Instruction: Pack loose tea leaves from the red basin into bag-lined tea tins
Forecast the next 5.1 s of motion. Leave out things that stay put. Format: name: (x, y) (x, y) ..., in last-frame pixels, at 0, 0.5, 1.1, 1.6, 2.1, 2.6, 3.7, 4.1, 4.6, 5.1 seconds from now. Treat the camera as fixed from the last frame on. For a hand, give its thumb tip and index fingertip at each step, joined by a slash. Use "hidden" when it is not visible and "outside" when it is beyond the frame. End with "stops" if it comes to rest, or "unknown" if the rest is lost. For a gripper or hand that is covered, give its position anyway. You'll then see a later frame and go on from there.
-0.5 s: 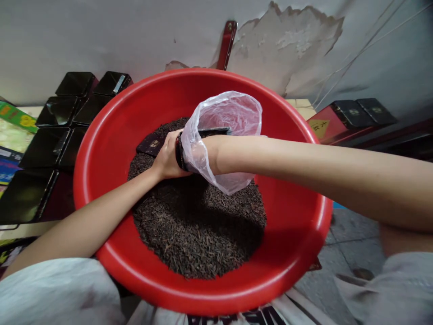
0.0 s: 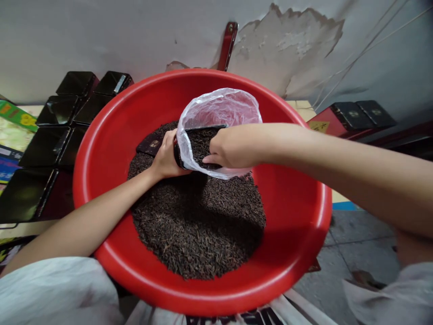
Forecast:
red and black tea tin: (196, 151) (196, 146) (210, 158) (212, 173) (219, 172) (216, 165) (223, 171) (222, 170) (232, 162) (224, 149)
clear plastic liner bag: (219, 132) (213, 118) (223, 112) (219, 148) (226, 145) (211, 137) (222, 147) (223, 153) (227, 140) (219, 137)
left hand: (193, 169)/(186, 136) (193, 164)/(179, 129) (200, 176)/(190, 130) (209, 168)/(197, 144) (222, 160)/(230, 137) (227, 136)/(212, 117) (237, 159)/(221, 142) (222, 150)/(227, 136) (220, 167)/(231, 145) (218, 161)/(223, 134)
right hand: (206, 163)/(223, 167) (275, 65)/(263, 85) (222, 159)/(221, 112) (220, 162)/(219, 148) (222, 153)/(221, 150) (219, 142)/(219, 148) (224, 146)/(226, 139) (227, 141)/(229, 146) (237, 131)/(232, 130) (220, 166)/(218, 131)

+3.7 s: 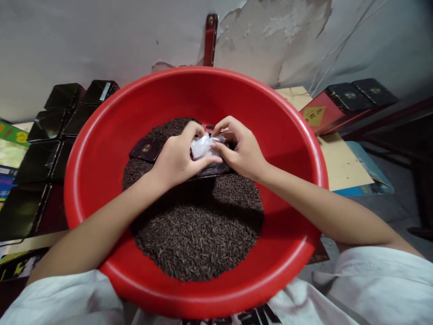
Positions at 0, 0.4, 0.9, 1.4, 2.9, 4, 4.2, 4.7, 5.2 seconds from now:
red and black tea tin: (208, 172) (208, 171) (221, 160) (213, 149) (201, 156) (211, 159) (210, 158) (210, 155) (205, 163)
black tin lid with gold emblem: (145, 149) (145, 149) (145, 149) (145, 149) (145, 149) (157, 150) (165, 152) (145, 109) (198, 130)
clear plastic liner bag: (206, 148) (207, 154) (214, 140) (206, 137) (195, 137) (211, 148) (208, 151) (209, 137) hidden
left hand: (221, 159)/(204, 143) (205, 151)/(209, 136) (210, 167)/(219, 143) (208, 161)/(209, 134) (197, 159)/(196, 136) (157, 154)/(138, 148) (162, 157)/(150, 156) (123, 102)/(125, 108) (175, 125)/(182, 121)
right hand: (207, 146)/(209, 139) (211, 141)/(213, 146) (222, 129)/(217, 129) (211, 166)/(204, 131) (211, 163)/(193, 133) (210, 135)/(221, 131) (209, 141)/(220, 136) (222, 110)/(212, 126) (219, 114)/(204, 114)

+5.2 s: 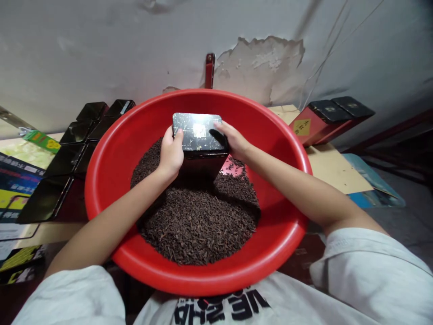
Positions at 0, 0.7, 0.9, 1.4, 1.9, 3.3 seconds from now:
red and black tea tin: (204, 161) (206, 164) (207, 164) (202, 170) (203, 168) (388, 154)
black tin lid with gold emblem: (199, 132) (206, 140) (207, 140) (201, 150) (200, 148) (411, 144)
left hand: (181, 129)/(187, 127) (187, 138)/(182, 132) (192, 143)/(185, 131) (189, 136)/(191, 141) (190, 131)/(190, 140) (342, 141)/(429, 107)
right hand: (214, 119)/(204, 123) (212, 133)/(214, 129) (215, 134)/(217, 131) (210, 135)/(210, 137) (206, 140)/(211, 138) (351, 159)/outside

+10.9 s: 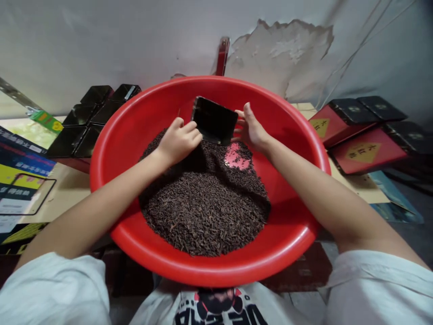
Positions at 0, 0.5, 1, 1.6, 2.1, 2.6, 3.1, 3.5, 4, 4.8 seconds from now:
red and black tea tin: (213, 134) (211, 136) (208, 137) (212, 134) (212, 141) (207, 140) (203, 138) (210, 137) (205, 134) (208, 132)
black tin lid with gold emblem: (214, 120) (205, 143) (200, 150) (206, 143) (159, 124) (169, 144) (162, 141) stops
clear plastic liner bag: hidden hidden hidden hidden (211, 136) (205, 135) (206, 141) (207, 146) (203, 150) (197, 156)
left hand: (198, 135)/(196, 145) (194, 147)/(199, 144) (192, 156)/(209, 144) (199, 143)/(203, 147) (151, 120)/(150, 123) (172, 132)/(165, 139) (192, 143)/(206, 141) (205, 154)/(202, 155) (188, 151)/(187, 145) (199, 154)/(190, 152)
right hand: (239, 108)/(227, 114) (217, 151)/(221, 132) (209, 159)/(219, 139) (222, 151)/(222, 133) (229, 137)/(223, 132) (222, 140)/(219, 136) (212, 152)/(213, 137) (226, 144)/(222, 133) (210, 158)/(216, 132) (216, 147)/(219, 136)

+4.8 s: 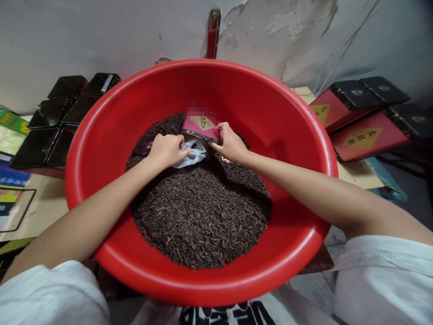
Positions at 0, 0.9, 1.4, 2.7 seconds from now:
red and black tea tin: (202, 126) (205, 126) (194, 117) (198, 121)
clear plastic liner bag: (191, 154) (199, 147) (193, 140) (195, 143)
left hand: (193, 152)/(183, 150) (177, 144)/(188, 128) (180, 142)/(177, 126) (169, 123)/(174, 122)
right hand: (211, 143)/(214, 130) (220, 141)/(218, 146) (215, 146)/(219, 143) (219, 132)/(214, 135)

